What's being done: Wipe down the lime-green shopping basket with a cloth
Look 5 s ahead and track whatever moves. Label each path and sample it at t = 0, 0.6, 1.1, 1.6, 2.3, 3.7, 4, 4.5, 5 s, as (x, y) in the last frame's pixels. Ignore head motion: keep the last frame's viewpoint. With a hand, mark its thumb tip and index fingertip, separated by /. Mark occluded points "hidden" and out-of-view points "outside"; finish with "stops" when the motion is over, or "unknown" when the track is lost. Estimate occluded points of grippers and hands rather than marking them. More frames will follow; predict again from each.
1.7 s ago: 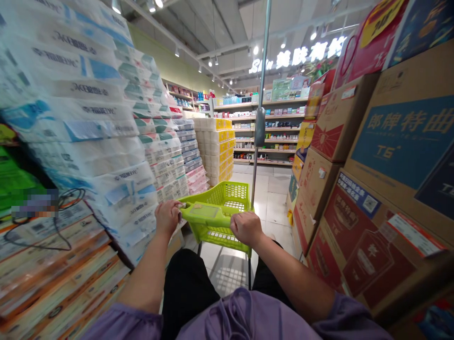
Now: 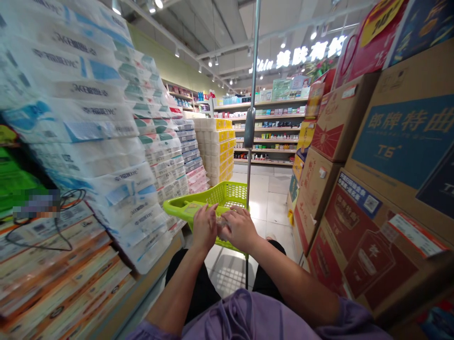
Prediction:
lime-green wheeled shopping basket: (219, 204) (221, 202) (225, 203) (231, 200) (233, 204) (231, 210) (234, 211) (241, 213) (247, 213)
small grey-white cloth: (220, 222) (230, 228) (225, 230) (220, 224) (222, 227) (227, 217) (224, 224) (220, 222) (221, 219)
left hand: (214, 213)/(219, 206) (220, 214)/(225, 216) (210, 207)/(216, 214) (214, 213)/(222, 210) (217, 216)/(219, 218) (198, 214)/(202, 221) (195, 212)/(200, 220) (206, 215)/(207, 214) (213, 215)/(215, 216)
right hand: (225, 225)/(221, 219) (228, 221)/(228, 221) (228, 224)/(221, 218) (226, 223)/(217, 209) (227, 229)/(218, 218) (232, 221)/(222, 213) (226, 222)/(217, 214) (223, 216)/(215, 208) (225, 212)/(218, 203)

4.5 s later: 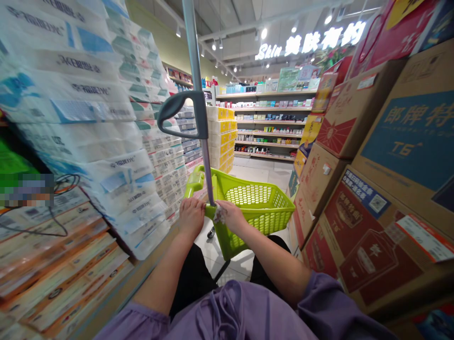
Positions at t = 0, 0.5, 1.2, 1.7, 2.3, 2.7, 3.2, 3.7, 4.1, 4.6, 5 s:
small grey-white cloth: (219, 214) (220, 212) (218, 202) (225, 211) (241, 211) (247, 211) (252, 212) (240, 214) (217, 195) (216, 206) (224, 212)
right hand: (222, 209)/(214, 200) (224, 205)/(217, 195) (223, 202)/(219, 188) (229, 213)/(221, 201) (245, 213)/(237, 204) (251, 215)/(244, 205) (256, 217)/(249, 206) (246, 215)/(238, 206) (223, 192)/(216, 180) (219, 205)/(213, 198) (228, 212)/(221, 202)

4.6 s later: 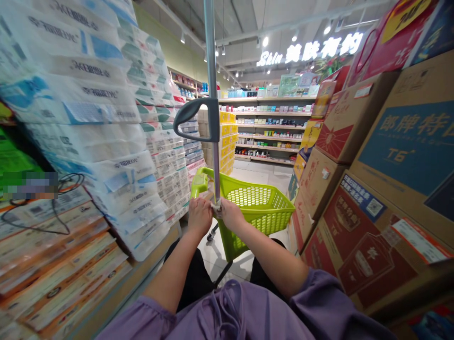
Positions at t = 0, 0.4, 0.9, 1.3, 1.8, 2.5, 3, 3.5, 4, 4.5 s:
small grey-white cloth: (217, 208) (224, 214) (231, 211) (224, 210) (215, 209) (213, 222) (212, 221) (213, 227) (224, 210) (226, 212)
right hand: (220, 206)/(215, 200) (229, 214)/(222, 203) (235, 213)/(228, 207) (225, 215)/(219, 214) (215, 222)/(209, 218) (214, 233)/(211, 230) (213, 235)/(210, 231) (214, 235)/(211, 232) (216, 227)/(207, 222) (218, 222)/(208, 219)

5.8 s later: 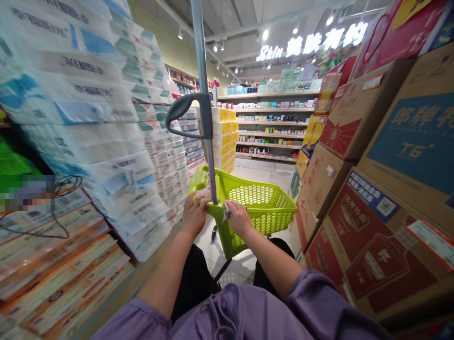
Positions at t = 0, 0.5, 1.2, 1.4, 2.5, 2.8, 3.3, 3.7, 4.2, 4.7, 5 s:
small grey-white cloth: (226, 212) (235, 213) (248, 214) (232, 212) (231, 214) (225, 214) (219, 214) (239, 216) (216, 213) (241, 217) (227, 214)
left hand: (206, 207)/(209, 201) (204, 207)/(209, 199) (200, 204)/(202, 197) (203, 206)/(201, 196) (209, 213)/(211, 202) stops
right hand: (231, 212)/(225, 203) (239, 213)/(233, 204) (252, 215)/(245, 206) (236, 213)/(229, 204) (237, 216)/(229, 205) (228, 214)/(221, 204) (225, 216)/(217, 203) (246, 219)/(238, 208) (220, 216)/(213, 203) (247, 220)/(239, 208) (232, 217)/(225, 205)

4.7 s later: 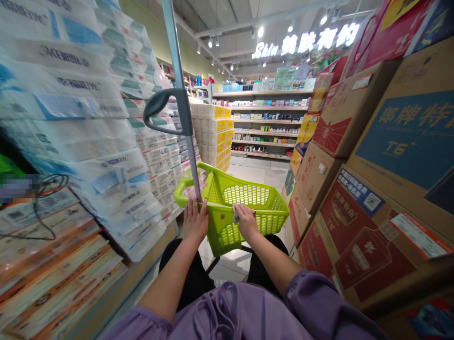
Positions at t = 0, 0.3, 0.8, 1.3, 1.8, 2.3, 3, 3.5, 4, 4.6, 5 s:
small grey-white cloth: (236, 214) (222, 212) (227, 214) (233, 214) (212, 212) (246, 217) (259, 217) (259, 217) (237, 214) (215, 211) (225, 213)
right hand: (242, 217)/(234, 206) (227, 215)/(220, 203) (234, 217)/(224, 205) (236, 216)/(230, 205) (218, 215)/(210, 204) (251, 214)/(245, 208) (262, 214)/(257, 208) (262, 214)/(257, 209) (241, 216)/(235, 207) (220, 221)/(211, 212) (231, 220)/(221, 213)

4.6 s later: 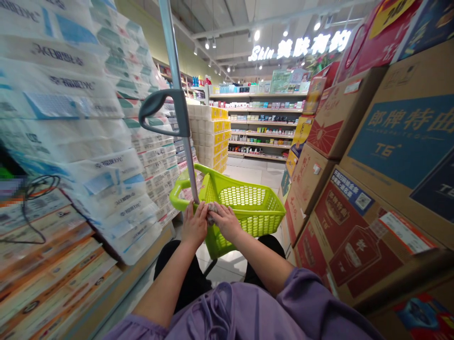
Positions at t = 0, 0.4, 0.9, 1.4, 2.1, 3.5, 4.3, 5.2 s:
small grey-white cloth: (211, 212) (221, 214) (246, 215) (228, 214) (239, 216) (256, 218) (211, 217) (253, 216)
right hand: (217, 221)/(208, 212) (227, 220)/(218, 213) (250, 220)/(242, 215) (233, 218)/(225, 209) (246, 218)/(238, 209) (261, 218)/(255, 209) (218, 219)/(209, 206) (260, 218)/(254, 209)

